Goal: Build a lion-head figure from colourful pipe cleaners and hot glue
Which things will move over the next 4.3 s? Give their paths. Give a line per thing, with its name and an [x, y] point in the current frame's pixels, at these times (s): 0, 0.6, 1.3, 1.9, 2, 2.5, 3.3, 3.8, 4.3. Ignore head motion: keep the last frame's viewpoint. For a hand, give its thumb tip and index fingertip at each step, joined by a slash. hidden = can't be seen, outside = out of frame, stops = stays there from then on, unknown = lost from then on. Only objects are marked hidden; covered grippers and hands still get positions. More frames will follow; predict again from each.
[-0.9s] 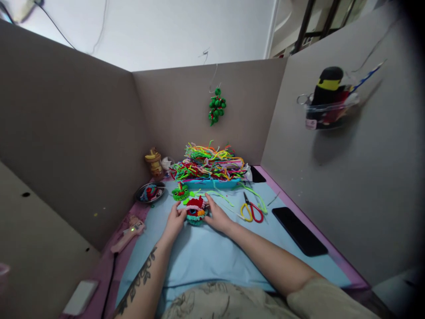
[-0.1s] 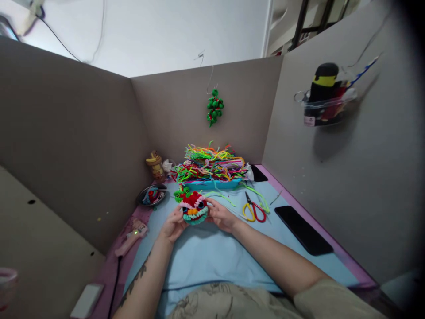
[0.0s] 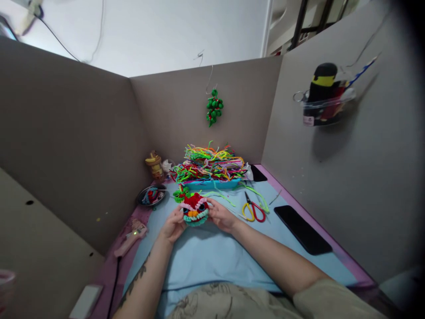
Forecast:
multicoloured pipe-cleaner lion head: [195, 210] [196, 210] [207, 197] [270, 180] [264, 182] stops
left hand: [186, 213]/[188, 202] [181, 205]/[191, 202] [172, 206]/[176, 203] [175, 206]/[177, 203] [174, 207]/[177, 204] [175, 208]/[177, 204] [175, 208]/[177, 204] [174, 208]/[177, 204] [190, 214]/[192, 212]
right hand: [209, 213]/[203, 199] [207, 211]/[205, 201] [216, 198]/[215, 189] [278, 179]/[277, 174] [272, 180]/[270, 176] [276, 173]/[275, 172] [269, 179]/[272, 174] [219, 201]/[217, 198] [218, 201]/[219, 199]

